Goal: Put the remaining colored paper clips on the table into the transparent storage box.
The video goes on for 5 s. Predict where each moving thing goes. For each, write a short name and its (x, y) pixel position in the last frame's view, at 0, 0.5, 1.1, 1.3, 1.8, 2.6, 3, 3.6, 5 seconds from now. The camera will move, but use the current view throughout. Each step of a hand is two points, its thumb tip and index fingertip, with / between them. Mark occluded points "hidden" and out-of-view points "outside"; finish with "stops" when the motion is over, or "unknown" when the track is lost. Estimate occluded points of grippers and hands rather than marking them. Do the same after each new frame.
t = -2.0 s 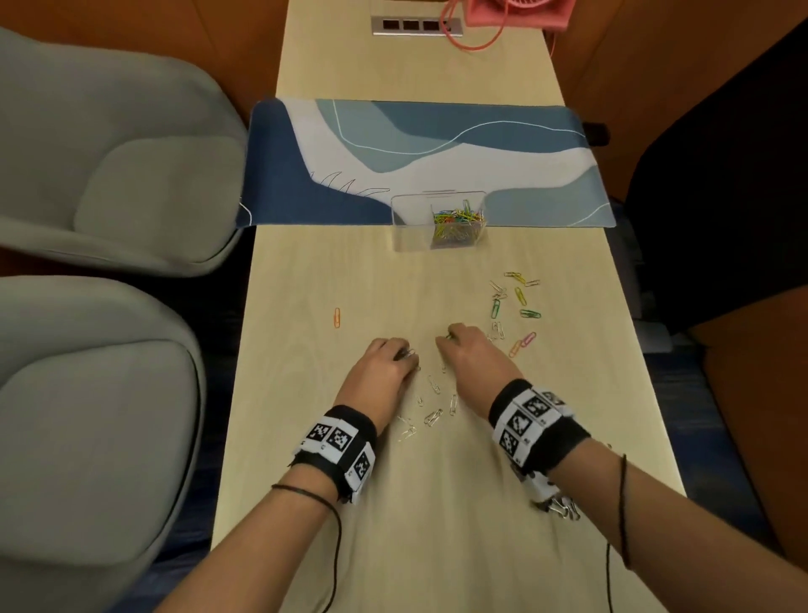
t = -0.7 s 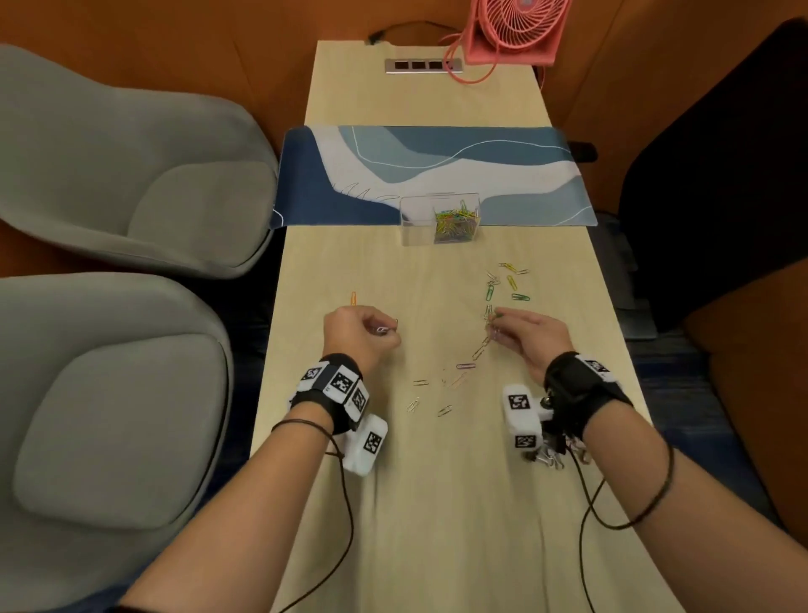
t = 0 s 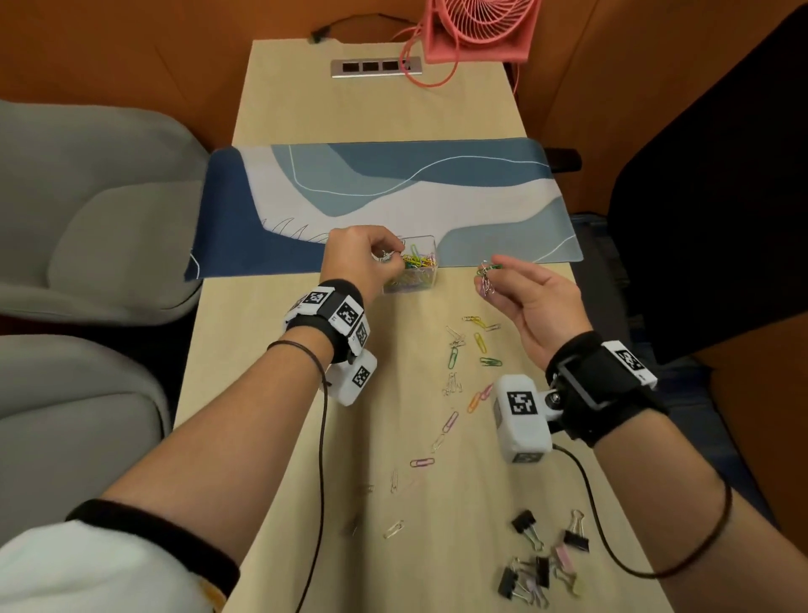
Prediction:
bunch of paper clips: (485, 278) (464, 272) (408, 247) (405, 251) hidden hidden hidden hidden hidden
left hand: (397, 256)/(403, 251) (405, 255)/(406, 254) (324, 283)/(322, 255) (298, 319)/(299, 295) (305, 400)/(314, 382) (287, 468)/(300, 412) (359, 563)/(367, 497) (365, 527)/(377, 496) (356, 425)/(361, 426)
right hand: (490, 277)/(492, 262) (468, 272)/(473, 257) (400, 238)/(382, 230) (397, 247)/(383, 241) (425, 348)/(410, 348) (438, 517)/(401, 455) (451, 533)/(419, 479) (429, 563)/(405, 518) (447, 420)/(444, 413)

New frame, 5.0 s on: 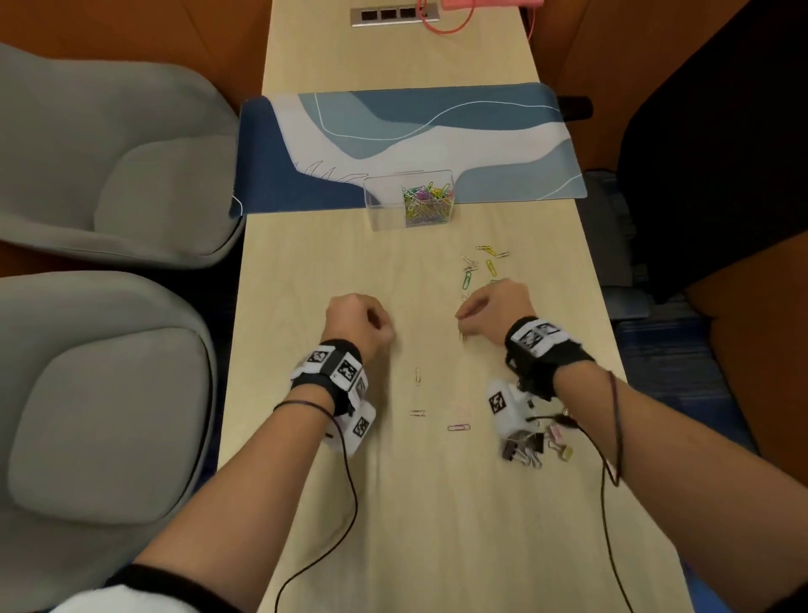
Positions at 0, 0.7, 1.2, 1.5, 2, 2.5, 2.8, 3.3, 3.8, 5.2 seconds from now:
pink paper clip: (497, 306) (497, 306) (497, 306) (497, 306) (497, 306) (497, 306) hidden hidden hidden (456, 174)
left hand: (386, 327)/(391, 327) (413, 191)/(424, 184) (394, 185)/(406, 172) (388, 218)/(401, 210) (398, 360)/(401, 349) (456, 427)/(437, 377) (467, 421)/(466, 396) (447, 416)/(457, 411) (444, 399)/(457, 382) (427, 184)/(424, 182)
right hand: (462, 323)/(460, 318) (467, 169)/(467, 161) (432, 178)/(421, 182) (432, 185)/(415, 180) (499, 313)/(466, 292) (521, 356)/(488, 320) (496, 384)/(471, 349) (509, 384)/(496, 386) (500, 367)/(486, 355) (458, 170)/(463, 154)

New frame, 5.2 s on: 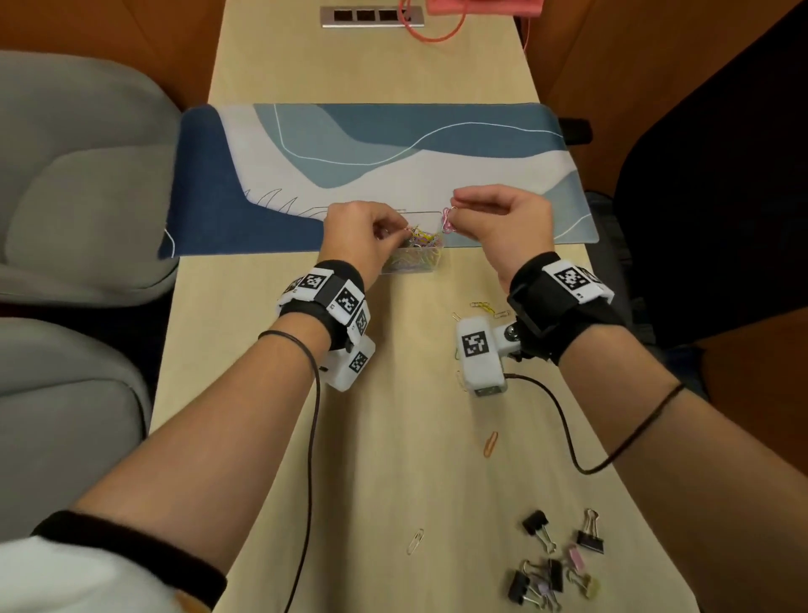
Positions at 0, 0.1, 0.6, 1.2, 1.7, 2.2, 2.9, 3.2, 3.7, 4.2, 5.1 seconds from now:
dark green paper clip: (498, 349) (498, 349) (498, 349) (498, 349) hidden hidden hidden (490, 321) (459, 253) hidden hidden
left hand: (411, 231)/(407, 227) (408, 230)/(405, 222) (387, 268)/(399, 260) (469, 349)/(467, 330) (448, 401)/(464, 396) (443, 447)/(452, 438) (392, 361)/(397, 352) (402, 231)/(412, 224) (425, 226)/(436, 211) (369, 240)/(382, 219) (423, 451)/(455, 408)
right hand: (452, 219)/(458, 198) (446, 215)/(449, 196) (445, 217)/(430, 215) (509, 330)/(477, 299) (513, 385)/(504, 380) (525, 431)/(505, 413) (519, 391)/(518, 377) (506, 311)/(504, 299) (470, 242)/(472, 232) (417, 222)/(405, 213) (507, 485)/(476, 431)

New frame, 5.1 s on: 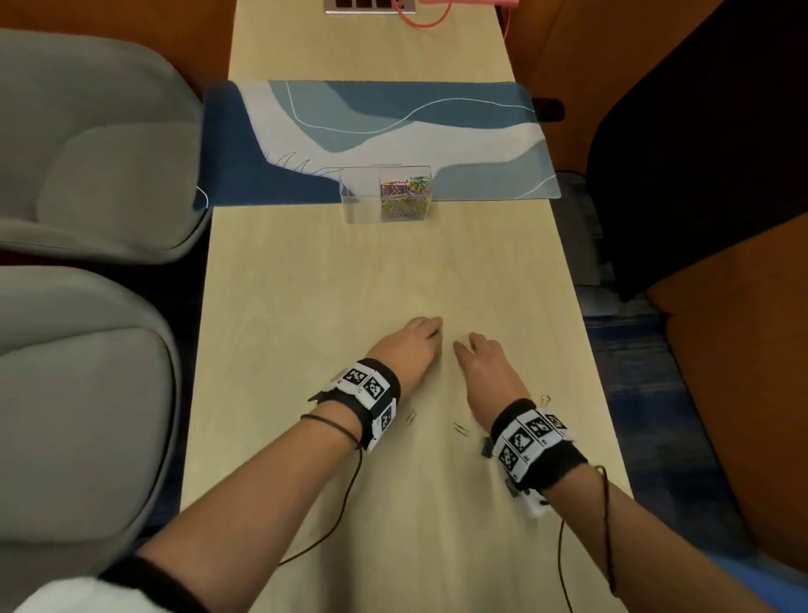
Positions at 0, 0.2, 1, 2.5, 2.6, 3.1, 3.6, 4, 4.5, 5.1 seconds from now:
orange paper clip: hidden hidden hidden (521, 354) (528, 359) (477, 375) (458, 396) (458, 332) (440, 180) (444, 153)
yellow paper clip: hidden hidden hidden (523, 383) (528, 385) (480, 399) (463, 421) (459, 361) (431, 197) (442, 173)
left hand: (416, 353)/(442, 322) (402, 406)/(416, 369) (462, 440)/(451, 435) (408, 425)/(422, 401) (402, 427)/(421, 401) (413, 438)/(416, 443) (400, 432)/(411, 432) (384, 389)/(397, 380) (386, 168)/(404, 160) (411, 172)/(414, 168)
right hand: (481, 374)/(458, 338) (489, 420)/(463, 384) (489, 427)/(484, 431) (532, 378)/(529, 370) (536, 382)/(535, 375) (484, 395)/(484, 390) (468, 418)/(466, 411) (466, 355)/(467, 350) (436, 192)/(441, 186) (446, 168)/(447, 158)

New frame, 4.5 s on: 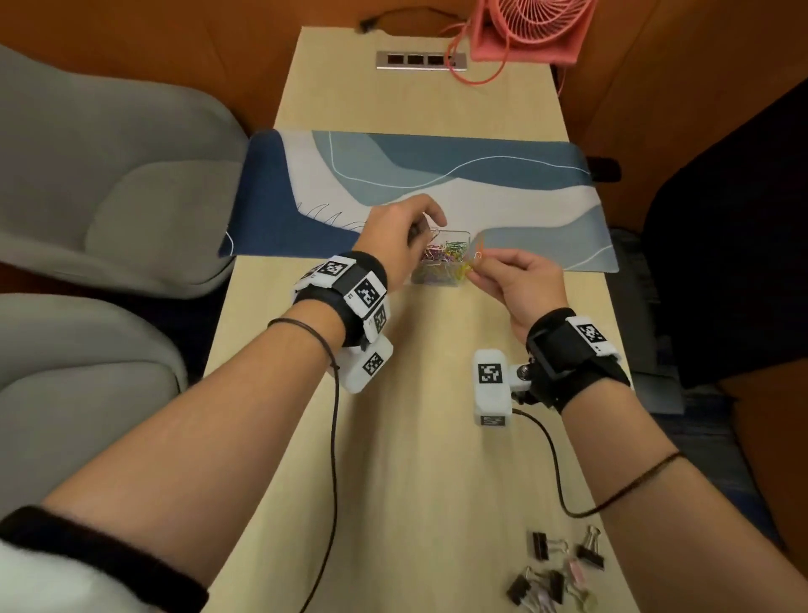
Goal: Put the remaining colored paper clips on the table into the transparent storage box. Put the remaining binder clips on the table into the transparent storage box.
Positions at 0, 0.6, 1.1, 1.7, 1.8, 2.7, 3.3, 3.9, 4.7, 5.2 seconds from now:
orange paper clip: (478, 249) (485, 217) hidden hidden hidden hidden hidden hidden hidden hidden
yellow paper clip: (467, 270) (481, 241) hidden hidden hidden hidden hidden hidden hidden hidden
pink binder clip: (577, 571) (577, 571) (577, 571) (577, 571) (577, 571) (575, 595) hidden hidden hidden hidden
left hand: (419, 234)/(439, 227) (447, 239)/(450, 234) (394, 275)/(404, 264) (500, 541)/(542, 516) (531, 584)/(559, 542) outside outside (454, 585)/(455, 567) (363, 416)/(391, 398) (359, 226)/(380, 214)
right hand: (474, 265)/(480, 259) (487, 236)/(489, 226) (447, 239)/(436, 233) (641, 516)/(588, 492) (639, 554)/(583, 505) outside/(575, 601) outside (558, 607)/(544, 604) (524, 491)/(513, 474) (450, 228)/(447, 226)

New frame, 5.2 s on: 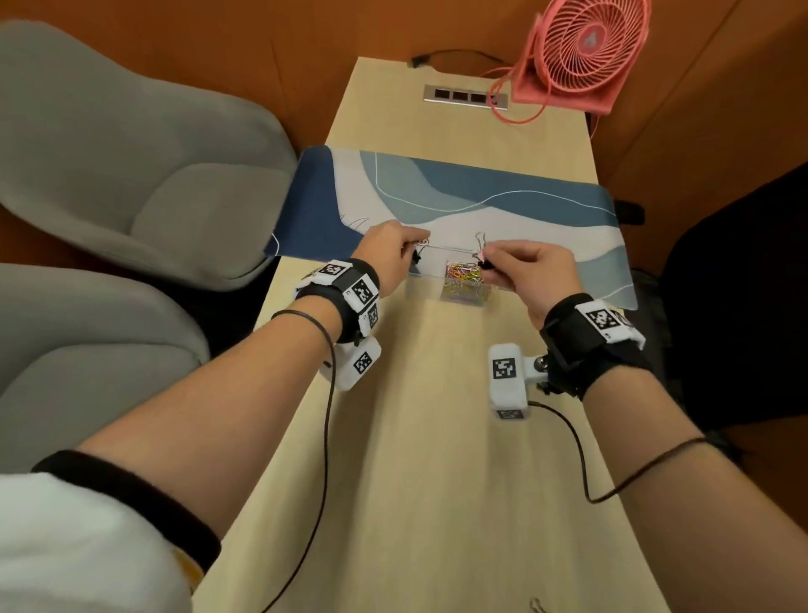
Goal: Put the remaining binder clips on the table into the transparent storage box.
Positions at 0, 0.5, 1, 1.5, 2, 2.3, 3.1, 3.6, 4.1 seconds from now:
black binder clip: outside outside outside outside outside outside (395, 476) (412, 247) (424, 267)
yellow binder clip: outside outside outside outside outside outside (513, 462) (501, 258) (437, 250)
left hand: (404, 242)/(423, 234) (428, 261)/(437, 243) (400, 312)/(406, 291) outside/(518, 605) outside outside (419, 462)/(432, 459) (417, 251)/(416, 244) (411, 260)/(413, 256)
right hand: (489, 253)/(486, 250) (460, 247)/(459, 245) (448, 272)/(439, 264) (581, 577)/(542, 550) outside outside (520, 472)/(518, 455) (489, 258)/(488, 251) (432, 251)/(424, 246)

